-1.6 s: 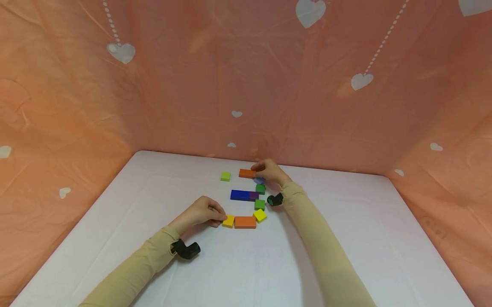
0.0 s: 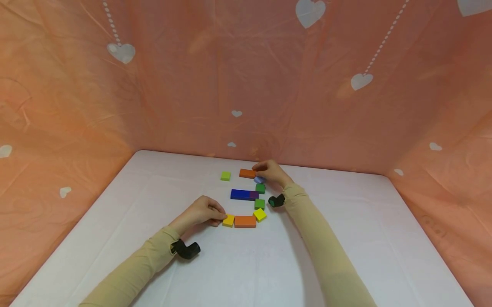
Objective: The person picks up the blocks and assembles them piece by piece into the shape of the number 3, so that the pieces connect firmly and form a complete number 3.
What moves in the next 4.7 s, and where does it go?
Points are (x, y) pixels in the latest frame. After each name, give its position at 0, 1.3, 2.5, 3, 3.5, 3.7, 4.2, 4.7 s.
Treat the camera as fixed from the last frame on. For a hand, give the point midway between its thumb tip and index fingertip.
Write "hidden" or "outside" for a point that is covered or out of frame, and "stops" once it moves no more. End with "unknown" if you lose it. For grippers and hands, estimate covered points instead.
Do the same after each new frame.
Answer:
left hand: (223, 217) (213, 180) (222, 175) (226, 174) (231, 174) stops

